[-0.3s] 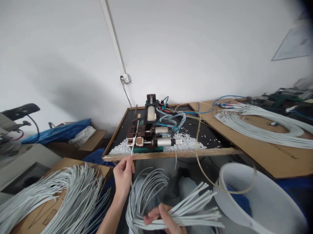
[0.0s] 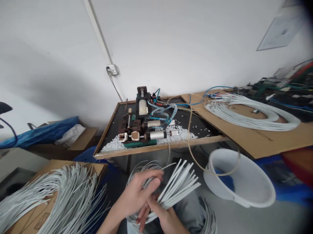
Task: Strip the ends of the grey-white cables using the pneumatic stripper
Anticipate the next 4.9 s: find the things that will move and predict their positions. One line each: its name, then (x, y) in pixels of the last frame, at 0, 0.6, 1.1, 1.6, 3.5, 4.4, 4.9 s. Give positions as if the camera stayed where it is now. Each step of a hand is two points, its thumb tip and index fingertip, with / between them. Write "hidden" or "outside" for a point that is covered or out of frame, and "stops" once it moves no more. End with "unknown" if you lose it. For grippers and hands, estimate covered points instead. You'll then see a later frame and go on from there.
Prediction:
bundle of grey-white cables: (161, 203) (160, 200) (160, 202) (160, 202) (157, 206) (162, 207) (165, 198)
left hand: (160, 179)/(164, 176) (140, 157)/(144, 162) (130, 148)/(132, 152) (130, 147)/(132, 152) (129, 146)/(132, 150) (131, 155)/(136, 156) (167, 195)/(167, 198)
right hand: (147, 192)/(141, 218) (158, 184)/(149, 183) (160, 186)/(150, 186) (160, 187)/(150, 187) (157, 189)/(147, 192) (153, 191)/(145, 206) (145, 200)/(142, 194)

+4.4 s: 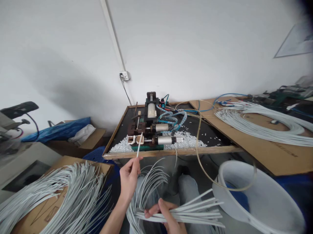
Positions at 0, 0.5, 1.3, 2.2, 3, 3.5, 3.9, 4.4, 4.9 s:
bundle of grey-white cables: (169, 216) (172, 207) (163, 207) (162, 209) (165, 213) (168, 210) (165, 212) stops
left hand: (139, 158)/(144, 160) (175, 204)/(174, 208) (155, 169)/(157, 177) (138, 148)/(140, 156) (139, 157)/(143, 159) (170, 191)/(168, 202) (165, 188)/(163, 205) (139, 153)/(142, 157) (138, 151)/(141, 156)
right hand: (160, 198)/(151, 213) (151, 206)/(149, 199) (160, 191)/(154, 189) (163, 194)/(153, 193) (163, 195)/(152, 202) (161, 198)/(158, 202) (161, 202)/(157, 198) (164, 195)/(153, 195) (164, 195)/(154, 196)

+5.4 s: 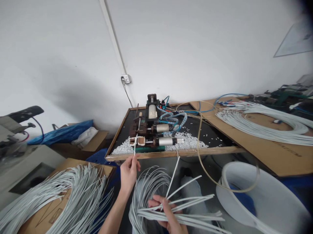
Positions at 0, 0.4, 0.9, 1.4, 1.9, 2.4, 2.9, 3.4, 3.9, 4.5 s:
bundle of grey-white cables: (165, 214) (167, 212) (169, 209) (170, 210) (168, 210) (168, 210) (168, 211) (168, 211) (171, 207) (167, 211)
left hand: (138, 156)/(142, 157) (171, 184)/(174, 196) (162, 173)/(164, 182) (160, 172)/(162, 178) (140, 155)/(140, 164) (142, 154)/(142, 166) (140, 153)/(143, 159) (138, 155)/(141, 161) (173, 191)/(177, 200) (140, 148)/(142, 150)
right hand: (165, 197)/(155, 197) (164, 200)/(162, 199) (169, 194)/(162, 189) (169, 197)/(162, 198) (175, 197)/(169, 209) (174, 197)/(168, 209) (174, 196)/(169, 208) (174, 195)/(168, 208) (167, 194)/(162, 195) (172, 192)/(158, 195)

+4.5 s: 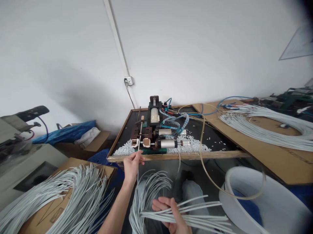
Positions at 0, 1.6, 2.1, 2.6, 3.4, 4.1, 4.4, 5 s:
bundle of grey-white cables: (169, 216) (174, 218) (164, 222) (166, 219) (169, 213) (165, 206) (164, 205) (165, 210)
left hand: (142, 150)/(144, 152) (170, 188)/(169, 201) (143, 151)/(146, 155) (141, 150)/(144, 153) (170, 195)/(175, 200) (160, 174)/(160, 182) (148, 164)/(151, 167) (142, 155)/(144, 158)
right hand: (173, 196)/(159, 199) (161, 201)/(150, 222) (165, 201)/(149, 204) unknown

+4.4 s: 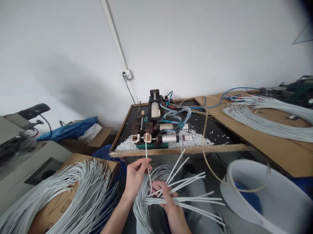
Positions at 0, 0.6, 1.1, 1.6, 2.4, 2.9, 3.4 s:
bundle of grey-white cables: (165, 199) (166, 203) (166, 205) (167, 208) (166, 204) (166, 211) (164, 217)
left hand: (149, 159)/(152, 162) (143, 150)/(145, 153) (142, 151)/(143, 149) (168, 181)/(169, 189) (143, 151)/(143, 157) (142, 150)/(143, 156) (165, 179)/(169, 182)
right hand: (164, 183)/(152, 183) (166, 186)/(155, 189) (165, 189)/(154, 194) (160, 195)/(156, 197) (168, 191)/(155, 190) (166, 193)/(152, 198) (157, 200)/(145, 208)

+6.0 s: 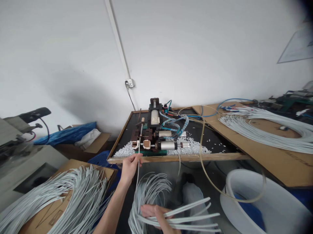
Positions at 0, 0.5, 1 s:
left hand: (142, 154)/(143, 159) (141, 153)/(143, 156) (149, 175)/(152, 166)
right hand: (157, 204)/(144, 207) (158, 203)/(145, 225) (156, 199)/(152, 233)

